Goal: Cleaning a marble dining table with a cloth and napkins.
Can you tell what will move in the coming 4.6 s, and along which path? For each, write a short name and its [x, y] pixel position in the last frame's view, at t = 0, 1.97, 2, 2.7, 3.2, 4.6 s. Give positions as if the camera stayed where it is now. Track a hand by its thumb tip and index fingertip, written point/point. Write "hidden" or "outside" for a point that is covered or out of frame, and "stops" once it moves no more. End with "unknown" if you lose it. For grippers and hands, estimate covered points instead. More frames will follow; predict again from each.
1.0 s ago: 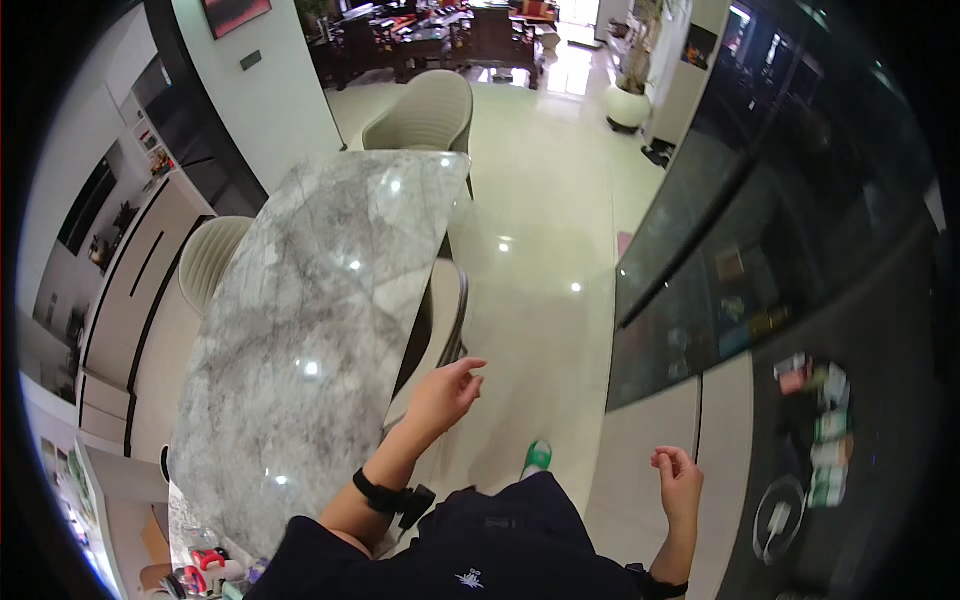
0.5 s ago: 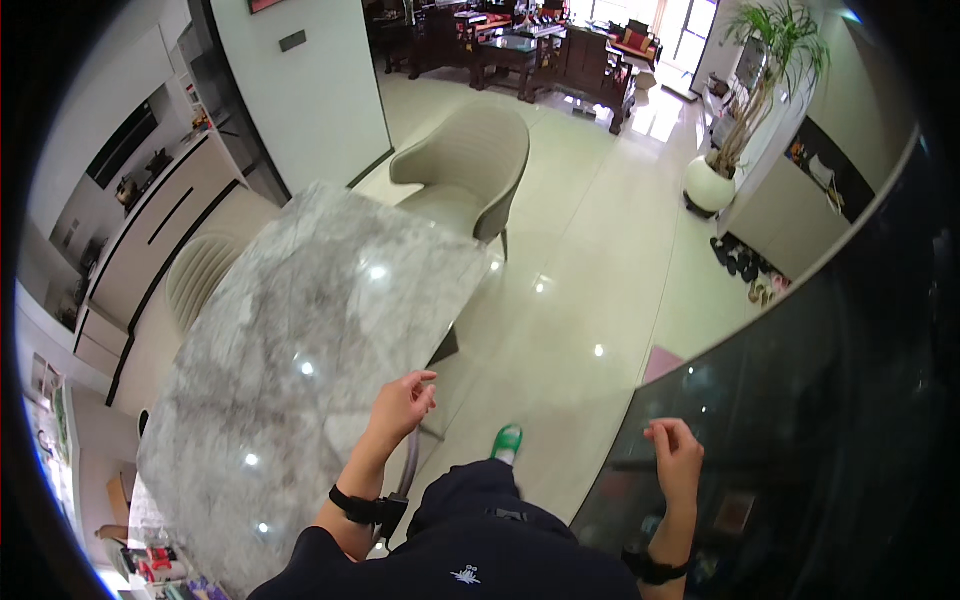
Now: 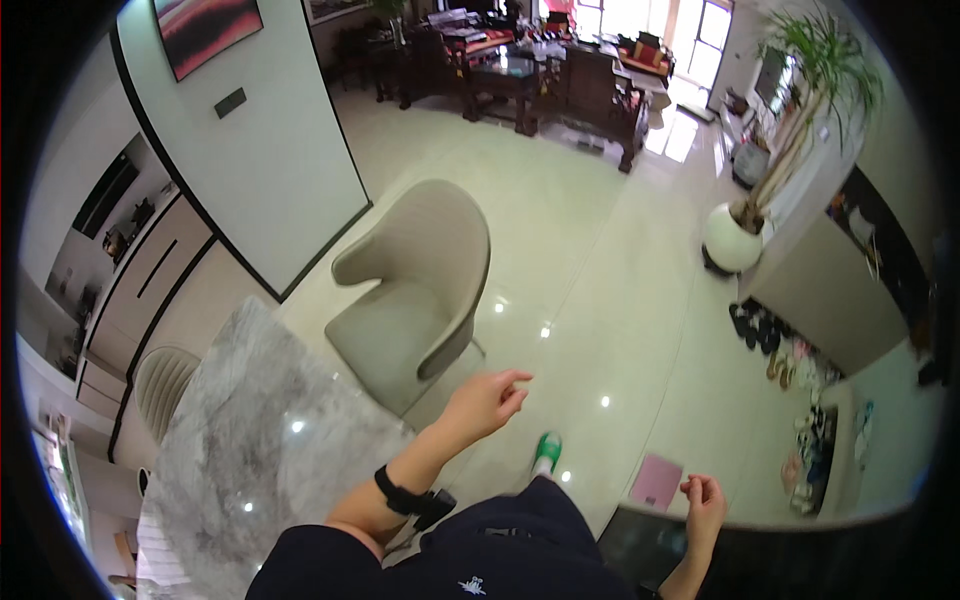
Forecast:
left hand: [523, 397]/[526, 382] [291, 70]/[288, 71] [284, 74]/[281, 75] [157, 182]/[156, 181] [134, 315]/[133, 317] [79, 476]/[77, 479]
right hand: [697, 478]/[692, 480] [319, 133]/[319, 137] [312, 138]/[312, 141] [185, 237]/[186, 241] [144, 279]/[146, 280] [75, 383]/[76, 384]

